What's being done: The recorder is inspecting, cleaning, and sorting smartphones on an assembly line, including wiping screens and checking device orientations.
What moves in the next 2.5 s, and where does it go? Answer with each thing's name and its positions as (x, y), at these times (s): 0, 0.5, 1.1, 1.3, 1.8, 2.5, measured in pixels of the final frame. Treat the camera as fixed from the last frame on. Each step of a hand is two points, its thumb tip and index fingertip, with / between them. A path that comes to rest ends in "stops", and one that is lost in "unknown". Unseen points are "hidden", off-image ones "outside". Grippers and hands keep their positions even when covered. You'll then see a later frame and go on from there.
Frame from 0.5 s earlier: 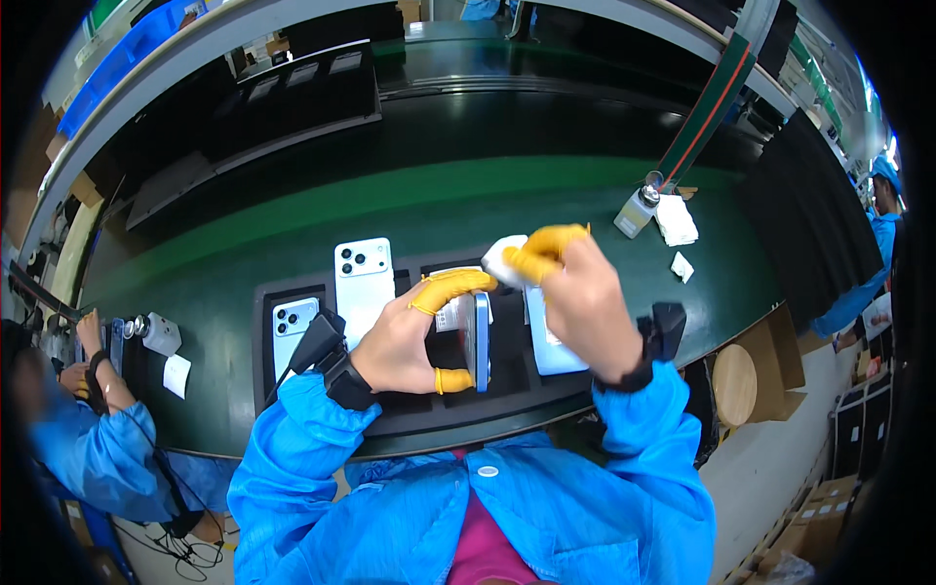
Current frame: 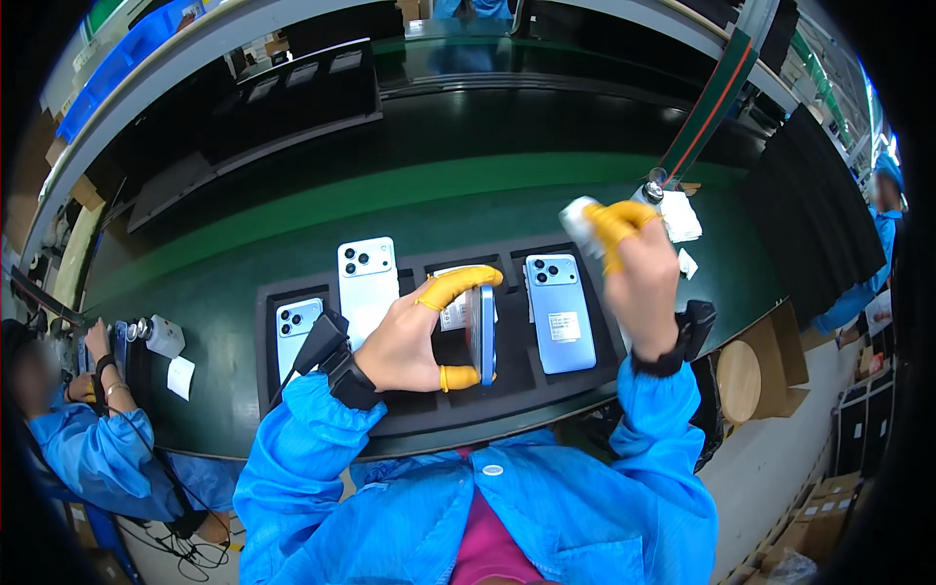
white cleaning wipe: (579, 222) (615, 254) stops
light blue smartphone: (484, 333) (484, 310) (551, 224) (561, 206) (543, 237) (485, 332)
light blue smartphone: (369, 287) (369, 287) (362, 266) (350, 222) (370, 249) (400, 351)
left hand: (480, 372)/(490, 277) (464, 351)/(468, 254) (328, 204)/(305, 197) (270, 192)/(307, 194) (317, 214)/(360, 224) (405, 276)/(359, 257)
right hand: (610, 254)/(601, 231) (478, 363)/(460, 270) (600, 198)/(584, 182) (618, 185)/(575, 191) (569, 200)/(570, 165) (474, 297)/(507, 238)

